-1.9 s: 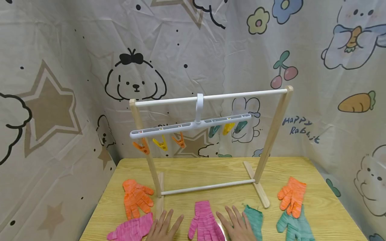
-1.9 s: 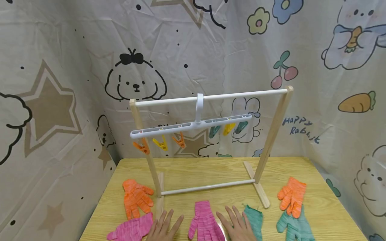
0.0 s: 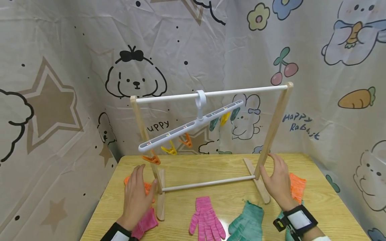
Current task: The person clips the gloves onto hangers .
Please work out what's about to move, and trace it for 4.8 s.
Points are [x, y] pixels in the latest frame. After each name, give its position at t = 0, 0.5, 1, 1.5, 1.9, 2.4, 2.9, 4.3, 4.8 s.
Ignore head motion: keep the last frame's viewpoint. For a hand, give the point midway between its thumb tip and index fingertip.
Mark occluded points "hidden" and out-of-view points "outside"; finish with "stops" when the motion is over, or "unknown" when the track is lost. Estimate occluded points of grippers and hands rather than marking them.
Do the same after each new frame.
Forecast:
left hand: [148, 171] [147, 158] [151, 149] [151, 148] [155, 148] stops
right hand: [258, 158] [261, 144] [259, 139] [256, 138] [256, 140] stops

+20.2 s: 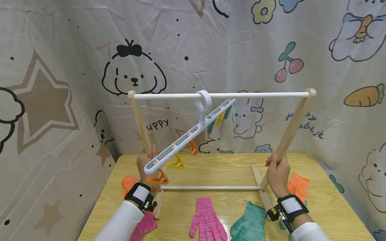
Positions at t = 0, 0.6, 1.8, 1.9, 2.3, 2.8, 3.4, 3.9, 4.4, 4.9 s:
left hand: [154, 149] [153, 153] [150, 175] [150, 176] [154, 183] [151, 190] [145, 196] [143, 198] [149, 195] [168, 194]
right hand: [265, 153] [266, 153] [264, 174] [261, 176] [247, 183] [237, 190] [225, 196] [216, 200] [213, 202] [212, 201]

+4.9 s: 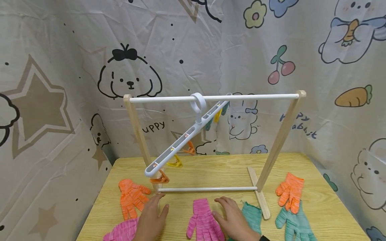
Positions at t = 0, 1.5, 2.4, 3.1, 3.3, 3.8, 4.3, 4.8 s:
pink knit glove: [204, 220] [205, 221] [204, 222] [196, 218] [194, 215] [188, 211] [180, 203] [176, 198]
left hand: [165, 196] [194, 205] [194, 209] [186, 203] [183, 200] [180, 196] [173, 193] [166, 189]

